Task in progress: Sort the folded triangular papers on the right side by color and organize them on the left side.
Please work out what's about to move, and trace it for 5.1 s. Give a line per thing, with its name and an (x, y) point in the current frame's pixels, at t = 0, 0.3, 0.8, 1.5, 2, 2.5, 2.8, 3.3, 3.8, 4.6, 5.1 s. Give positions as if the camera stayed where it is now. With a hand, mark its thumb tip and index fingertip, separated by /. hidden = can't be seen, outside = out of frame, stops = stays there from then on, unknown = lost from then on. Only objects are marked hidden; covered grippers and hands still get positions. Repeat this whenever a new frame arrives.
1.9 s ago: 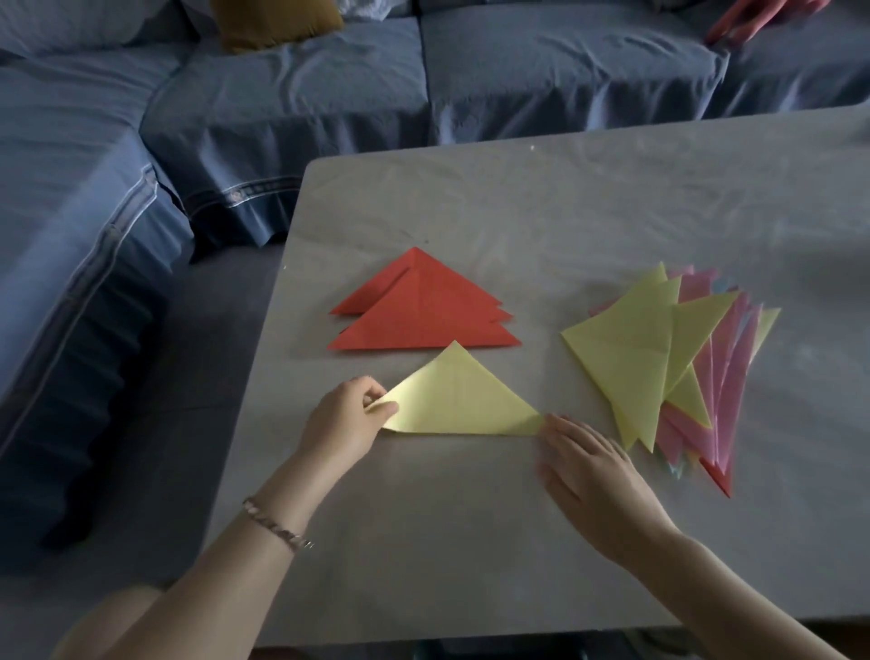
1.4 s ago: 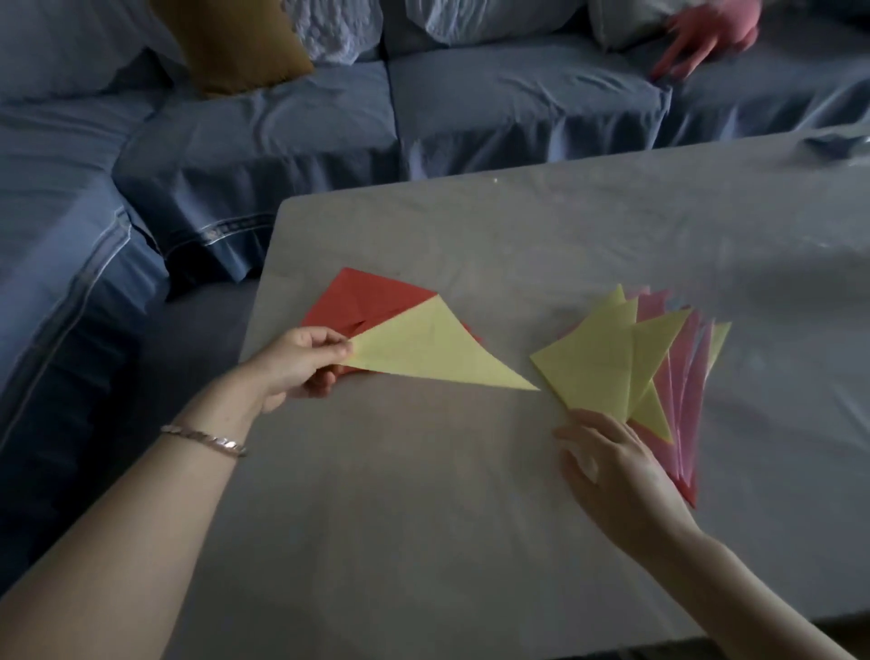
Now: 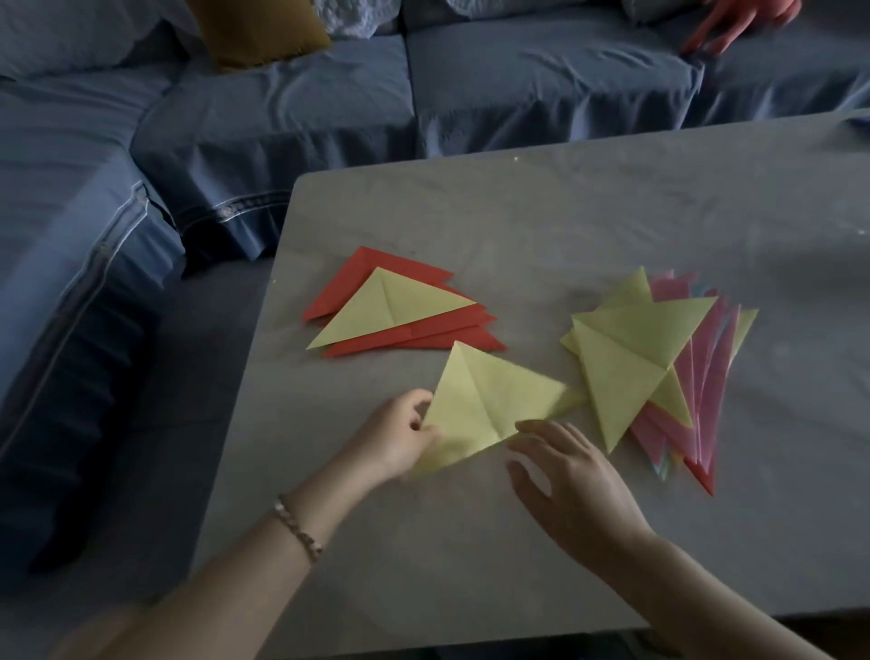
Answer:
yellow folded paper triangle: (483, 403) (447, 385) (438, 390) (458, 397) (393, 315) stops
yellow folded paper triangle: (633, 354) (633, 354) (633, 354) (633, 354) (608, 332) (495, 373) (453, 408) (429, 385) (433, 399) (419, 305) (401, 285)
yellow folded paper triangle: (670, 396) (670, 396) (670, 396) (670, 396) (670, 396) (670, 396) (670, 396) (670, 396) (670, 396) (585, 330) (562, 366)
left hand: (443, 425)/(445, 402) (416, 416)/(415, 393) (370, 465)/(353, 407) (383, 394)/(386, 400) (365, 316)/(349, 296) (511, 424)/(508, 419) (412, 426)/(409, 402) (435, 460)/(420, 435) (382, 465)/(354, 436) (363, 339)/(361, 355) (508, 384)/(497, 408)
right hand: (510, 463)/(507, 448) (448, 476)/(454, 434) (498, 454)/(519, 403) (585, 451)/(586, 421) (621, 428)/(604, 386) (497, 484)/(490, 452) (497, 452)/(493, 427) (438, 464)/(450, 434) (509, 447)/(529, 418) (592, 392)/(598, 360) (603, 408)/(592, 376)

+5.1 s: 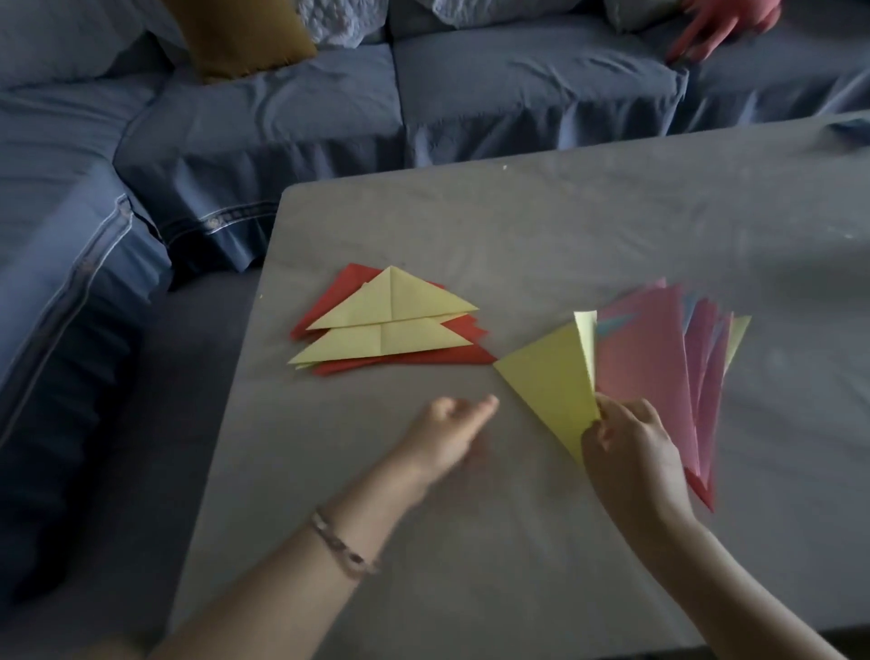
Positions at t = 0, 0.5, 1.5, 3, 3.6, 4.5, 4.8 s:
yellow folded paper triangle: (557, 381) (468, 442) (414, 438) (401, 318) stops
pink folded paper triangle: (647, 361) (647, 361) (647, 361) (626, 367) (479, 433) (448, 420) (449, 422)
left hand: (504, 402)/(493, 426) (432, 433)/(430, 401) (346, 500)/(332, 438) (387, 362)/(353, 336) (442, 430)/(447, 385) (411, 495)/(400, 480) (362, 505)/(349, 495)
right hand: (601, 424)/(589, 391) (498, 487)/(488, 459) (465, 531)/(487, 488) (647, 434)/(639, 373) (497, 502)/(508, 438) (493, 480)/(514, 432) (532, 480)/(563, 450)

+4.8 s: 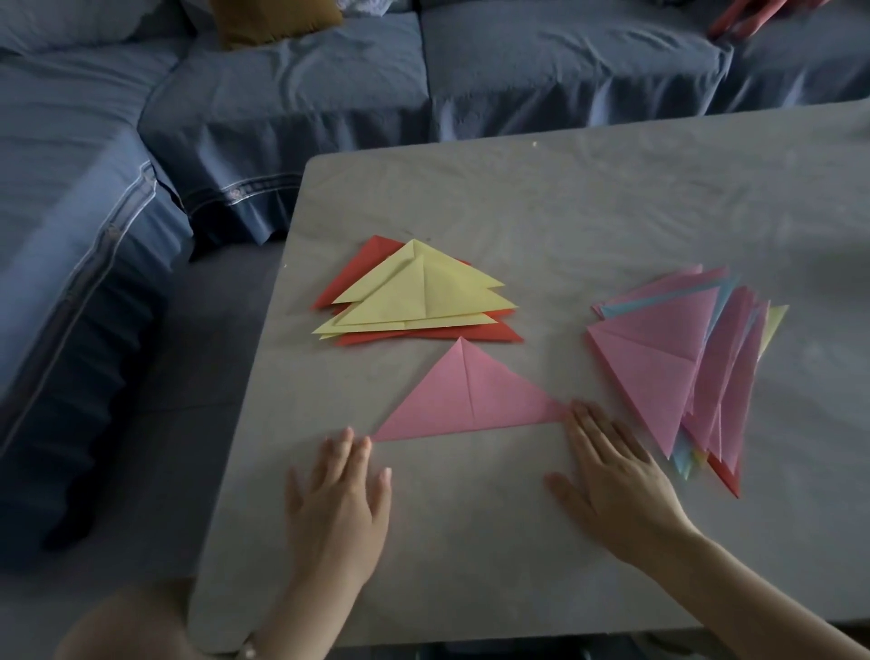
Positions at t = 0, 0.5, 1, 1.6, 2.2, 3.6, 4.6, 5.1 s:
pink folded paper triangle: (469, 396) (469, 394) (435, 297) (441, 317) stops
pink folded paper triangle: (655, 354) (655, 354) (652, 346) (620, 358) (472, 394) (460, 394) (429, 291) (429, 291)
blue folded paper triangle: (663, 297) (663, 297) (663, 297) (663, 297) (663, 297) (663, 297) (675, 325) (665, 326)
left hand: (383, 471)/(369, 462) (431, 430)/(395, 406) (357, 306)/(371, 294) (551, 401)/(555, 421) (418, 388)/(421, 350) (421, 428)/(383, 399) (434, 357)/(417, 327) (483, 412)/(482, 392)
right hand: (551, 456)/(582, 430) (539, 467)/(570, 420) (616, 415)/(635, 371) (621, 405)/(615, 432) (507, 455)/(500, 410) (565, 439)/(576, 430) (637, 391)/(645, 374) (663, 392)/(656, 410)

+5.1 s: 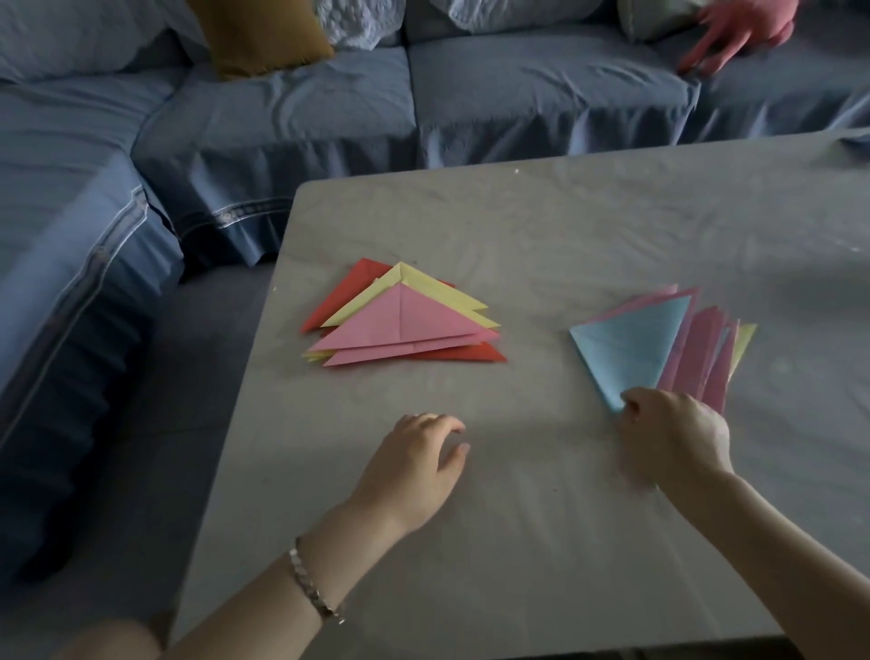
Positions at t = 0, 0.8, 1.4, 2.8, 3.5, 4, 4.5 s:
blue folded paper triangle: (631, 347) (622, 350) (524, 404) (483, 399) (431, 327) stops
pink folded paper triangle: hidden (670, 340) (670, 340) (670, 340) (644, 334) (548, 392) (470, 407)
left hand: (467, 431)/(466, 411) (487, 444)/(492, 432) (474, 430)/(476, 427) (437, 431)/(402, 398) (364, 325)/(341, 307) (539, 419)/(537, 436) (427, 406)/(419, 361)
right hand: (641, 409)/(634, 427) (639, 409)/(619, 395) (518, 467)/(508, 462) (548, 457)/(565, 410) (632, 381)/(625, 388) (534, 441)/(524, 435) (496, 490)/(488, 458)

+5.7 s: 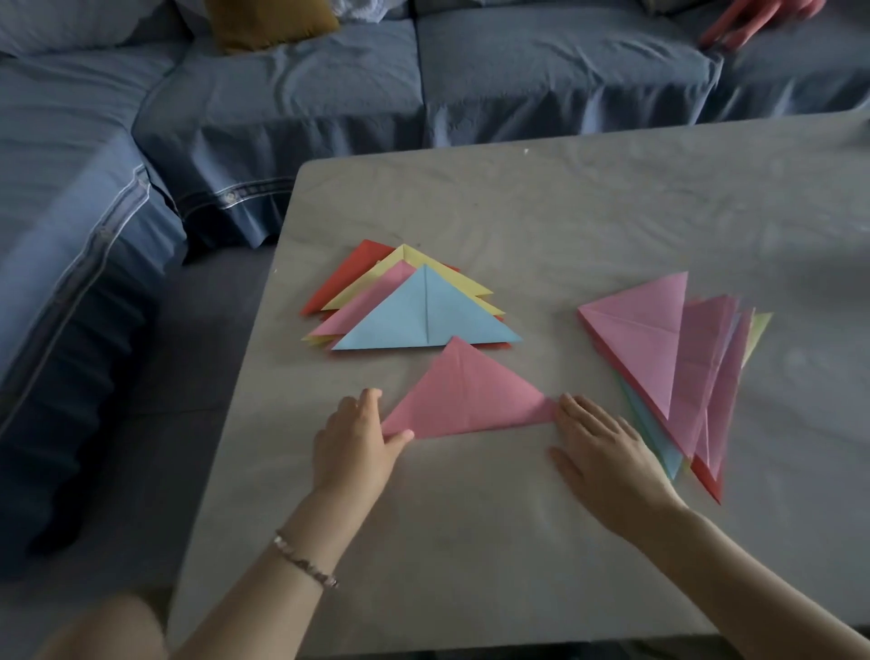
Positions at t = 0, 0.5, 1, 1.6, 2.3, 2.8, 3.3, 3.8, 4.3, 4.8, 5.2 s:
pink folded paper triangle: (466, 397) (459, 360) (410, 293) (410, 293) (410, 293) (410, 293) (410, 293) hidden hidden hidden hidden
pink folded paper triangle: (640, 331) (637, 321) (627, 338) (480, 403) (463, 389) (463, 394) (483, 378) (409, 293) (399, 301) stops
pink folded paper triangle: (700, 361) (700, 361) (700, 361) (700, 361) (700, 361) (700, 361) (674, 347) (680, 346) (621, 391) (611, 388) (551, 388)
left hand: (408, 426)/(376, 390) (372, 348)/(382, 348) (388, 333)/(369, 314) (458, 382)/(447, 345) (439, 456)/(415, 432) (407, 423)/(380, 408) (417, 388)/(397, 409) (369, 323)/(330, 290) (504, 428)/(500, 415) (576, 421)/(560, 409) (535, 415)/(524, 418)
right hand: (548, 436)/(558, 424) (623, 372)/(629, 361) (633, 373)/(631, 393) (509, 445)/(508, 433) (477, 470)/(499, 431) (543, 476)/(566, 439) (623, 397)/(643, 382) (648, 380)/(650, 381) (564, 458)/(583, 391) (583, 435)/(576, 419) (525, 461)/(515, 439)

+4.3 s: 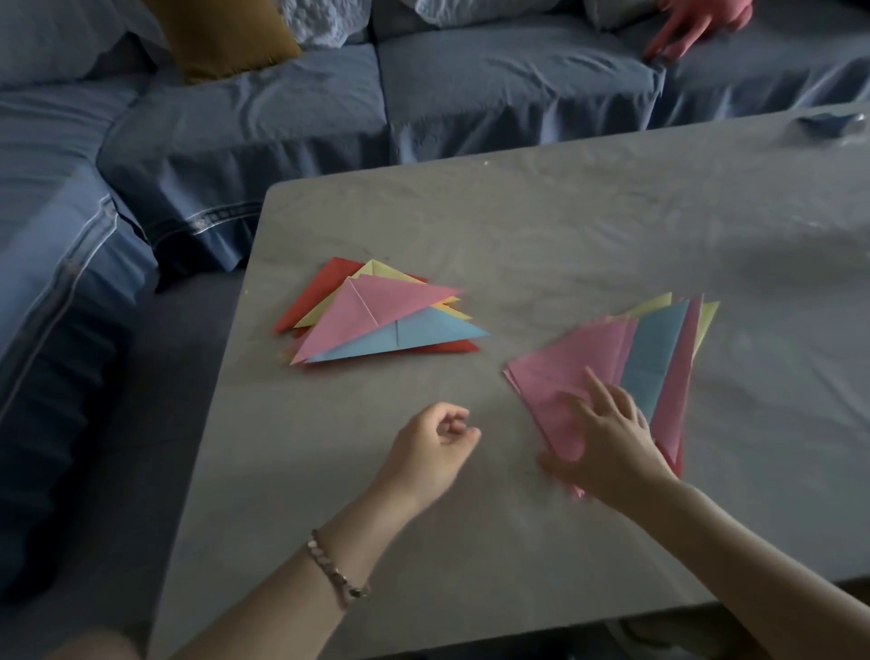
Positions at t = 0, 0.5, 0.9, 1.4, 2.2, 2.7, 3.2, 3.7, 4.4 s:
pink folded paper triangle: (571, 381) (560, 378) (504, 381) (432, 407) (433, 408) (433, 412) (381, 310) (388, 292) (381, 294)
pink folded paper triangle: hidden (580, 376) (580, 376) (580, 376) (580, 376) (580, 376) (575, 371) (577, 364) (435, 392)
left hand: (474, 428)/(470, 415) (542, 415)/(528, 406) (503, 412)/(492, 417) (403, 409)/(401, 370) (383, 473)/(381, 454) (398, 443)/(359, 408) (337, 354)/(324, 393) (374, 315)/(351, 307) (393, 391)/(395, 370)
right hand: (534, 453)/(548, 387) (549, 429)/(543, 414) (493, 457)/(483, 436) (466, 477)/(457, 429) (492, 481)/(517, 427) (522, 456)/(535, 427) (536, 430)/(557, 389) (570, 406)/(570, 438) (444, 469)/(439, 416)

